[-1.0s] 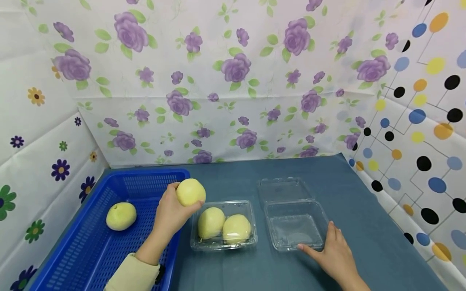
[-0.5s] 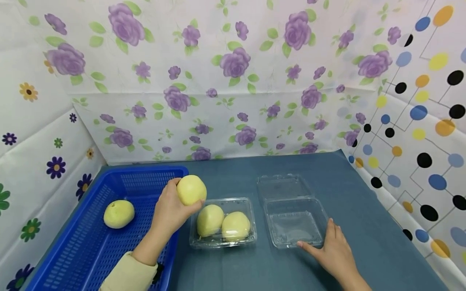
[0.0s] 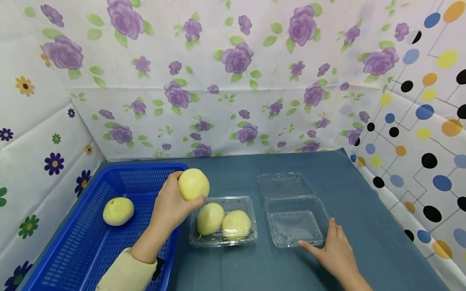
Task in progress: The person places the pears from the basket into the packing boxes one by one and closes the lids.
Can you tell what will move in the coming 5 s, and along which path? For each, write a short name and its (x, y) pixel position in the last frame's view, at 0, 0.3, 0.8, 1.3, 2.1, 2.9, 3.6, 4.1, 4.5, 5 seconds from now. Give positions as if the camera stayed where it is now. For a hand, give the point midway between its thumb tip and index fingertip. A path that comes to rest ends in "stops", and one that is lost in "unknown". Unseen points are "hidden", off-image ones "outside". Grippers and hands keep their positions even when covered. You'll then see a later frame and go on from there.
pale yellow pear: (193, 185) (193, 181) (200, 181) (214, 184) (230, 191) (249, 197) (255, 201) (256, 203) (259, 203) (266, 204)
left hand: (192, 183) (192, 180) (199, 179) (213, 181) (229, 189) (248, 194) (253, 198) (255, 200) (258, 200) (264, 201)

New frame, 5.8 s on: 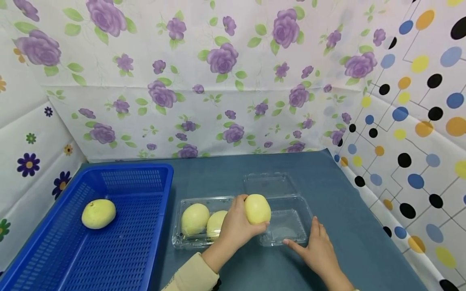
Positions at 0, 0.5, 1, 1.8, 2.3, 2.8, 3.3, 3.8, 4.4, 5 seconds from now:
pale yellow pear: (257, 209) (261, 211) (260, 213) (260, 212) (263, 212) (266, 213) (269, 214) (272, 216) (272, 218) (271, 220)
left hand: (255, 206) (259, 208) (258, 209) (258, 209) (260, 209) (265, 211) (267, 211) (269, 213) (270, 217) (270, 219)

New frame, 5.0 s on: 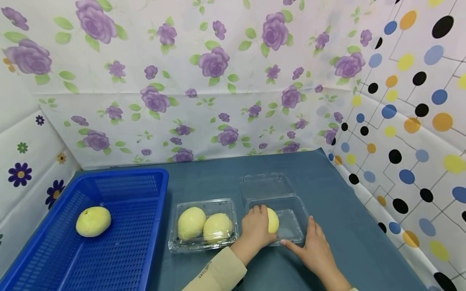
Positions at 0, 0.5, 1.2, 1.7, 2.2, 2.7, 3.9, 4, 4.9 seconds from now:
pale yellow pear: (268, 221) (269, 221) (274, 222) (280, 226) stops
left hand: (267, 219) (268, 218) (271, 217) (268, 214) (267, 210) (265, 211) (250, 200) (248, 200) (237, 201)

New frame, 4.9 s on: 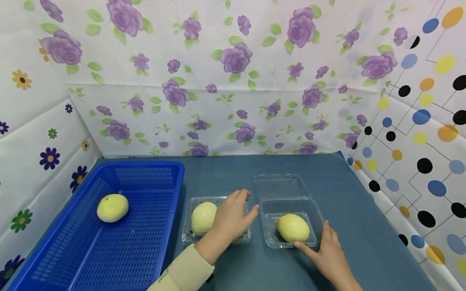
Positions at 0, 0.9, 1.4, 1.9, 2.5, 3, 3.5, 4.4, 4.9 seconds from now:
left hand: (252, 200) (238, 201) (229, 199) (224, 198) (214, 193) (205, 191) (194, 187) (176, 186) (164, 185)

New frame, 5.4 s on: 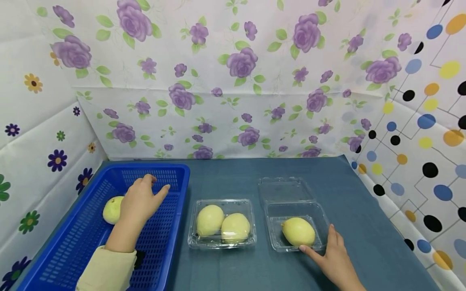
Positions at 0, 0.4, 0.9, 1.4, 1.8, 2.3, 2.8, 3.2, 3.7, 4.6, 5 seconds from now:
left hand: (162, 184) (152, 184) (142, 184) (139, 186) (135, 186) (127, 187) (121, 194) (118, 200) (118, 204) (126, 203) (127, 205)

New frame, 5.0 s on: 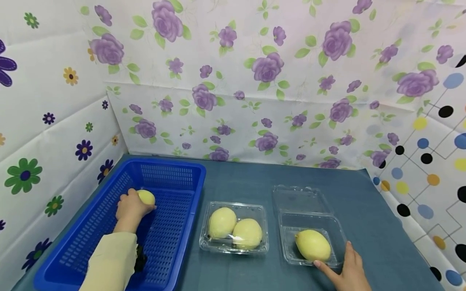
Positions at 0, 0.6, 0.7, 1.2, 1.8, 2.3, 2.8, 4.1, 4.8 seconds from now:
pale yellow pear: (142, 201) (143, 202) (144, 201) (148, 204) (149, 203) (152, 202) (154, 201) (158, 193) (163, 191)
left hand: (144, 200) (143, 200) (144, 199) (148, 199) (148, 198) (153, 197) (154, 195) (157, 187) (161, 184)

